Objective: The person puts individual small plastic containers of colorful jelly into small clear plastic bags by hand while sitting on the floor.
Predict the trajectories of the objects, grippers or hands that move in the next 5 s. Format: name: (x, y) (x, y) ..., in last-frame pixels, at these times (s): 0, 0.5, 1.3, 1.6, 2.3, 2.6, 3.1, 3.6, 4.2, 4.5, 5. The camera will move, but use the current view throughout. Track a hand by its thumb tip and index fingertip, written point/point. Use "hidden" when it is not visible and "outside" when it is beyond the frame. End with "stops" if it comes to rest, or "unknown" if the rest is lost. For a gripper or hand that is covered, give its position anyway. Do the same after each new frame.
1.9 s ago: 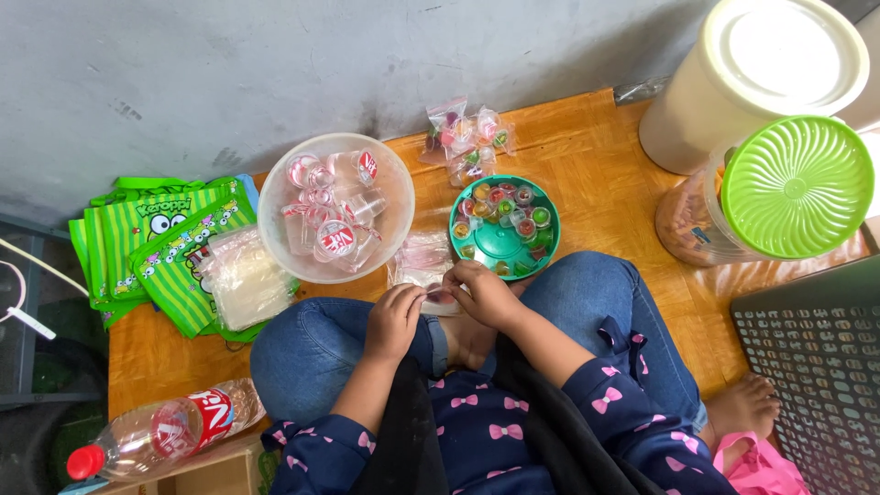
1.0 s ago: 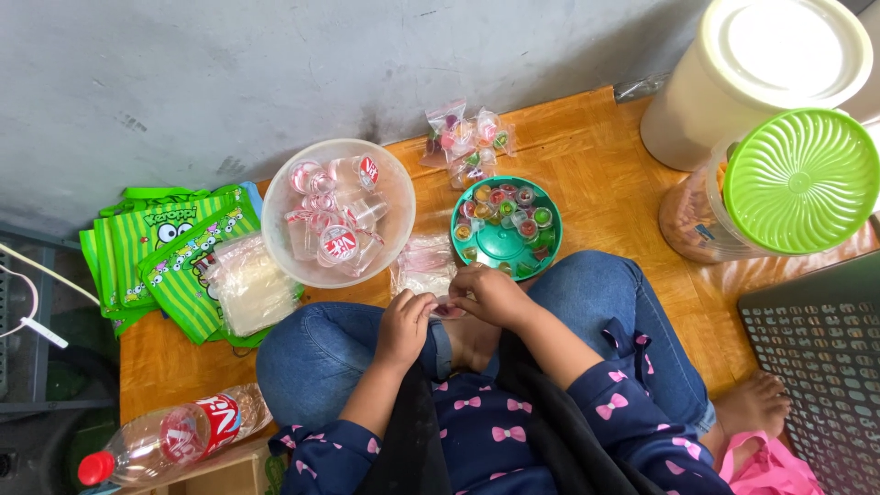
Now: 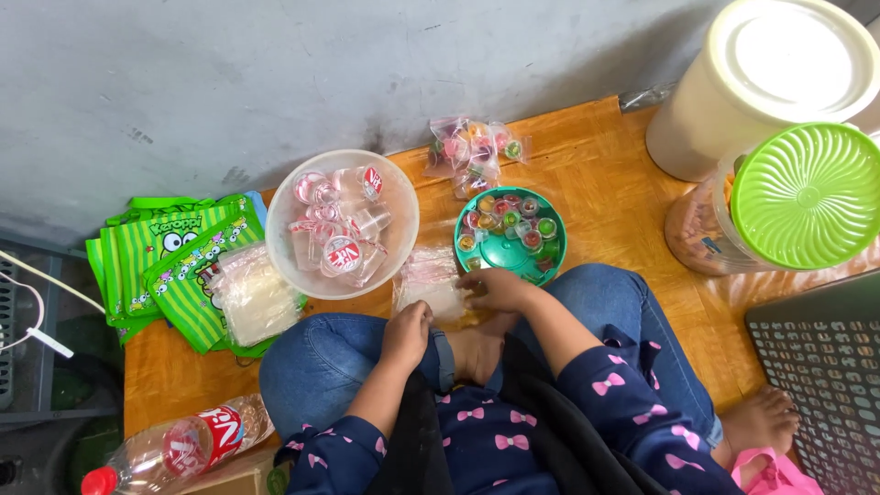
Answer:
small clear plastic bag: hidden (436, 293) (417, 277) (413, 285) (420, 299) (418, 296) (435, 295) (418, 295) stops
left hand: (426, 320)/(428, 321) (424, 315)/(415, 295) (417, 301)/(409, 293) (420, 310)/(402, 298) (406, 304)/(402, 302) (397, 297)/(383, 317) (453, 332)/(422, 264) (441, 299)/(419, 275) (443, 301)/(414, 272) (436, 298)/(418, 280) (447, 307)/(422, 280)
right hand: (468, 308)/(460, 287) (468, 317)/(459, 307) (440, 299)/(437, 272) (433, 301)/(434, 293) (446, 286)/(446, 287) (449, 279)/(456, 257) (445, 294)/(443, 270) (477, 233)/(468, 221) (433, 271)/(437, 252) (481, 231)/(478, 224) (454, 263)/(469, 263)

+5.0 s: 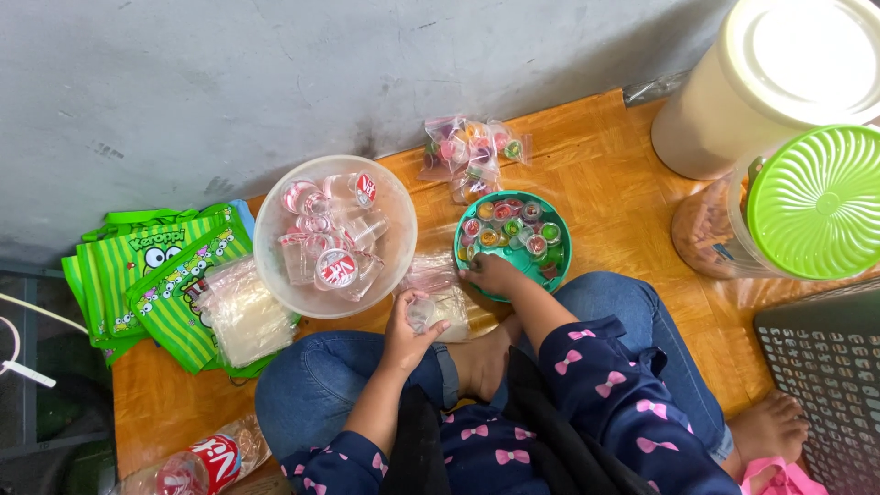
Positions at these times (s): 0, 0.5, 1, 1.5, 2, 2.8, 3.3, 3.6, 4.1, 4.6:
small clear plastic bag: (424, 313) (422, 310) (416, 312) (420, 311) (419, 312) (425, 320) (433, 333) (448, 336) (452, 331) (456, 330)
orange jelly cup: (488, 238) (430, 297) (416, 313) (418, 314) hidden hidden hidden hidden hidden hidden
pink jelly cup: hidden (472, 227) (455, 252) (438, 277) (426, 322) hidden hidden hidden hidden hidden
green jelly cup: (550, 232) (550, 232) (550, 232) (550, 232) (550, 233) (424, 318) (436, 335) (444, 346) (456, 337) (464, 334)
left hand: (454, 324)/(426, 297) (448, 321)/(422, 295) (442, 317)/(423, 294) (441, 317)/(423, 294) (429, 307)/(411, 284) (446, 333)/(435, 303) (461, 335)/(444, 312) (449, 329)/(446, 322) (440, 319)/(440, 315) (439, 322)/(441, 316)
right hand: (458, 272)/(473, 270) (427, 310)/(419, 275) (466, 258)/(467, 240) (443, 294)/(430, 276) (546, 261)/(551, 253) (445, 304)/(427, 286) (450, 330)/(454, 319) (462, 326)/(465, 317) stops

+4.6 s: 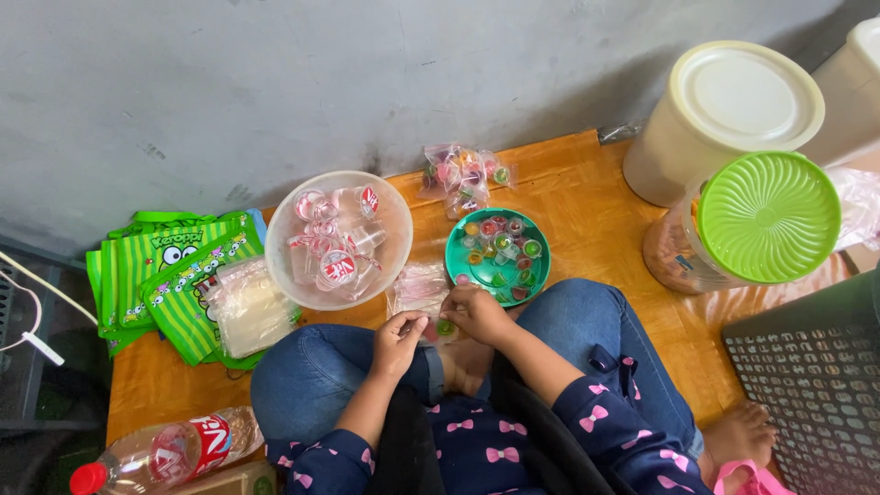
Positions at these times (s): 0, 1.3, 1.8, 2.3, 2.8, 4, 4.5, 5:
small clear plastic bag: (439, 327) (450, 167) stops
small clear plastic bag: hidden hidden (409, 305) (405, 308) (405, 301) (406, 318) (403, 312) (415, 328)
left hand: (424, 321)/(426, 316) (320, 362)/(276, 338) (319, 357)/(279, 337) (314, 358)/(277, 338) (388, 321)/(386, 313) (388, 317)/(385, 330) (372, 316)/(369, 300) (424, 335)/(407, 300)
right hand: (444, 318)/(446, 315) (458, 220)/(468, 194) (434, 310)/(421, 286) (412, 310)/(412, 308) (415, 311)/(423, 292) (416, 318)/(419, 309) (430, 304)/(431, 301) (422, 321)/(416, 317)

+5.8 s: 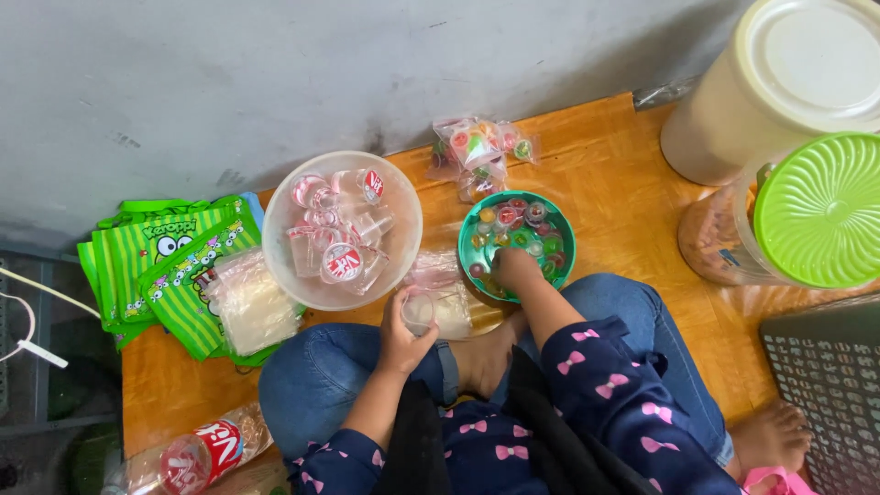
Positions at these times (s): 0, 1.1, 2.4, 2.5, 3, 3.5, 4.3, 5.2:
small clear plastic bag: (418, 312) (414, 305) (421, 303) (419, 306) (415, 306) (417, 315) (432, 339) (441, 336)
green jelly cup: hidden hidden hidden hidden hidden (414, 320) (435, 339) (447, 332)
left hand: (435, 325)/(413, 286) (432, 325)/(420, 287) (433, 328)/(426, 288) (433, 329)/(426, 290) (429, 332)/(420, 290) (427, 338)/(426, 296) (440, 322)/(438, 321) (437, 317)/(438, 313)
right hand: (497, 268)/(497, 268) (452, 260)/(450, 238) (511, 262)/(513, 263) (504, 279)/(508, 279) (505, 282)/(518, 278) (440, 301)/(429, 289) (460, 328)/(460, 320) (447, 323)/(448, 317)

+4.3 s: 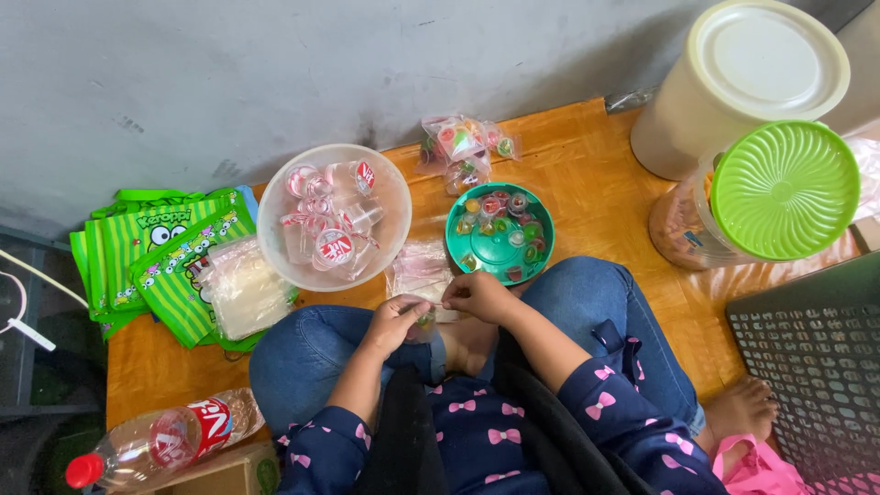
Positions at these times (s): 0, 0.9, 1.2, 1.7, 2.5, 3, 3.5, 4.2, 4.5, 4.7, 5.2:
small clear plastic bag: (422, 320) (429, 317) (430, 317) (432, 312) (478, 223) (510, 163) stops
small clear plastic bag: hidden hidden hidden hidden hidden (414, 286) (417, 289) (418, 333) (420, 324) (412, 333) (418, 305)
left hand: (429, 304)/(427, 305) (427, 300)/(427, 297) (423, 299)/(425, 298) (413, 291)/(414, 294) (325, 333)/(283, 313) (320, 323)/(287, 310) (321, 320)/(290, 296) (418, 301)/(412, 306) (416, 305)/(416, 309) (416, 301)/(409, 320) (418, 310)/(410, 313)
right hand: (449, 308)/(448, 301) (436, 303)/(437, 298) (439, 301)/(441, 297) (456, 294)/(464, 295) (433, 275)/(424, 252) (434, 292)/(427, 286) (424, 291)/(422, 280) (422, 323)/(420, 302) (432, 301)/(430, 299) (429, 317)/(422, 301) (441, 282)/(437, 281)

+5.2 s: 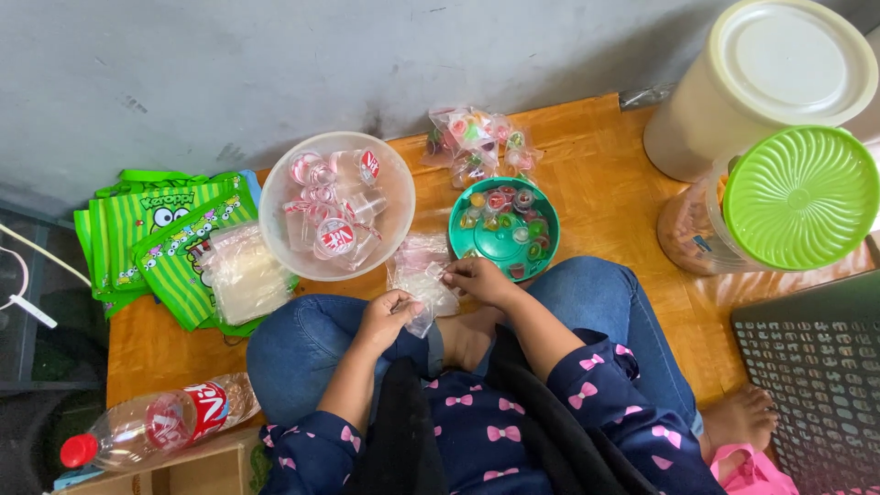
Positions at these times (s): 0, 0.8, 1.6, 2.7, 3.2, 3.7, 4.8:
small clear plastic bag: (425, 300) (423, 291) (418, 287) (420, 327) (423, 288) stops
pale jelly cup: hidden hidden hidden hidden (451, 252) (420, 285) (422, 289)
left hand: (425, 305)/(416, 308) (396, 290)/(395, 286) (378, 282)/(390, 291) (430, 288)/(438, 291) (455, 305)/(425, 262) (442, 290)/(429, 261) (449, 300)/(436, 267)
right hand: (449, 278)/(445, 276) (450, 285)/(449, 282) (453, 277)/(445, 282) (517, 249)/(515, 241) (452, 264)/(453, 240) (488, 255)/(477, 242) (483, 266)/(487, 271)

